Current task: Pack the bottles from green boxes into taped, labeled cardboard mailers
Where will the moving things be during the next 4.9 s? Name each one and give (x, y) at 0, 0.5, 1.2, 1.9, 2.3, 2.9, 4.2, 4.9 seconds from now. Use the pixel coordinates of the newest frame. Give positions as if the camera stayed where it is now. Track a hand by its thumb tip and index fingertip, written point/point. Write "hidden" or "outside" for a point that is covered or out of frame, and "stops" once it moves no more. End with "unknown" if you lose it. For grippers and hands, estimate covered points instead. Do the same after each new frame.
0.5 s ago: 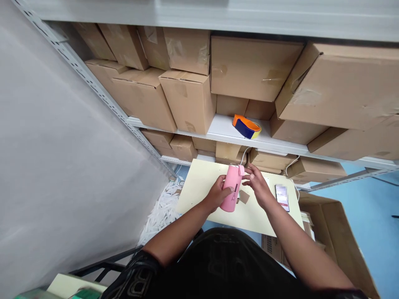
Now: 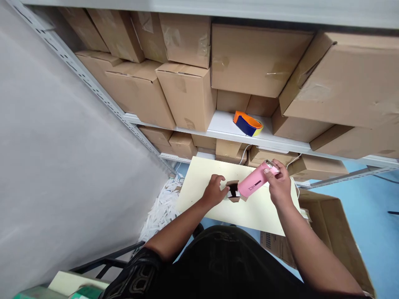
pink bottle: (257, 179) (245, 180) (239, 185) (235, 190) (233, 188) (230, 190) hidden hidden
right hand: (264, 170)/(272, 161) (257, 174)/(263, 167) (240, 185)/(251, 174) (232, 198)/(236, 186) (234, 194)/(236, 185) (238, 198)/(237, 185) (234, 196)/(238, 185) (233, 199)/(232, 187)

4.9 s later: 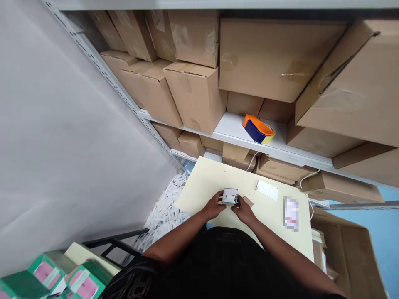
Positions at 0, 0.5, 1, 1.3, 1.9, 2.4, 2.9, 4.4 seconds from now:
green and white bottle box: (229, 198) (207, 171) (206, 166) stops
orange and blue tape dispenser: (258, 130) (258, 130) (258, 130) (257, 129) (268, 147) (262, 212) (256, 203) hidden
small cardboard square: (248, 202) (248, 202) (248, 202) (248, 202) (248, 202) (246, 202) (196, 185) hidden
left hand: (227, 206)/(226, 191) (202, 177)/(206, 165) (198, 175)/(199, 166) (191, 186)/(193, 182) (203, 200)/(207, 199) (234, 210)/(244, 206) (199, 207)/(197, 196) outside
right hand: (232, 207)/(234, 194) (209, 180)/(212, 171) (211, 174)/(214, 170) (251, 144)/(259, 137) (260, 162)/(266, 160) (261, 224)/(262, 223) (257, 216)/(256, 207) (168, 261)/(170, 252)

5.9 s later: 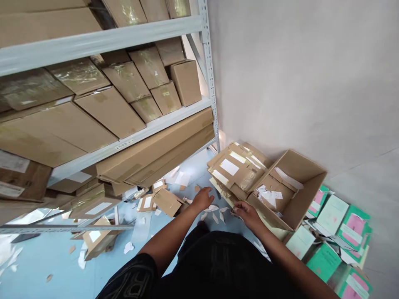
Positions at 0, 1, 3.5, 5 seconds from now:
brown cardboard mailer with white labels: (232, 169) (227, 163) hidden hidden
left hand: (213, 196)/(213, 190) (211, 159)/(212, 159) unknown
right hand: (235, 207)/(234, 206) (227, 197)/(227, 199) unknown

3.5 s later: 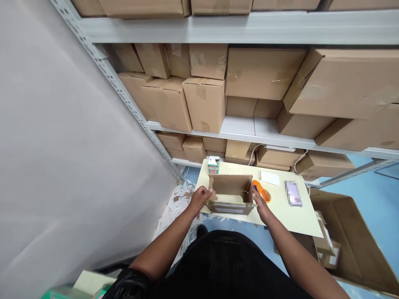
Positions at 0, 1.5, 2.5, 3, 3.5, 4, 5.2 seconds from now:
orange and blue tape dispenser: (261, 192) (261, 192) (261, 186) (236, 184) (222, 187) (218, 189) (215, 188)
brown cardboard mailer with white labels: (231, 194) (229, 190) (229, 186) (223, 194) (218, 196) stops
left hand: (211, 189)/(207, 195) (214, 184)/(215, 182) (224, 190)/(228, 190) (218, 195)/(222, 195) (214, 178)/(217, 184) (207, 182)/(209, 186) (216, 204)/(215, 183)
right hand: (251, 192)/(248, 185) (243, 195)/(247, 186) (266, 191)/(264, 194) (241, 180)/(245, 189) (226, 182)/(232, 191) (221, 183)/(229, 191) (218, 184)/(226, 190)

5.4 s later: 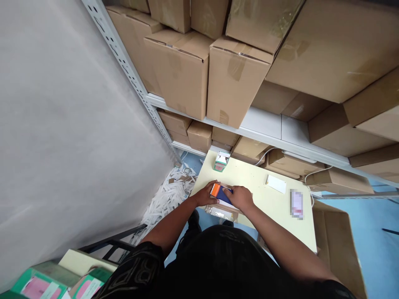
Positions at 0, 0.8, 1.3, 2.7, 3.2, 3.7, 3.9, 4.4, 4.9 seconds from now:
orange and blue tape dispenser: (221, 194) (274, 212) (261, 216) (266, 203) stops
brown cardboard mailer with white labels: (223, 204) (230, 201) (231, 201) (238, 202) (239, 200) (241, 192) (240, 193) (241, 195) (241, 212)
left hand: (218, 203)/(219, 183) (219, 202)/(220, 182) (220, 202)/(220, 182) (224, 190)/(223, 190) (220, 192)/(222, 192) (221, 188)/(222, 188) (218, 188)/(219, 187) (227, 192)/(227, 190) (217, 220)/(220, 218)
right hand: (224, 188)/(231, 195) (274, 204)/(282, 217) (259, 204)/(264, 216) (256, 199)/(252, 201) (262, 205)/(253, 204) unknown

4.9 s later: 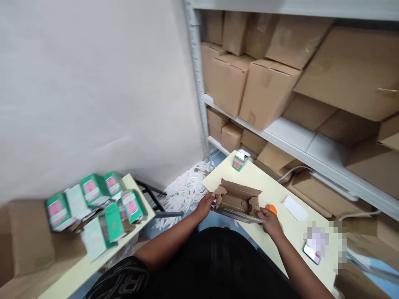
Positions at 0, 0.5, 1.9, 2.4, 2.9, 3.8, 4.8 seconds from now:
brown cardboard mailer with white labels: (238, 202) (174, 218) (76, 254) (69, 265) (68, 266) (26, 291) hidden
handful of paper scraps: hidden hidden (11, 288) (26, 282) (39, 277) outside hidden
left hand: (215, 193)/(218, 197) (136, 232)/(151, 229) unknown
right hand: (256, 210)/(259, 219) (195, 212)/(200, 215) (85, 246)/(100, 244) (71, 265)/(92, 258) (73, 266)/(93, 261) (65, 276)/(88, 267) unknown

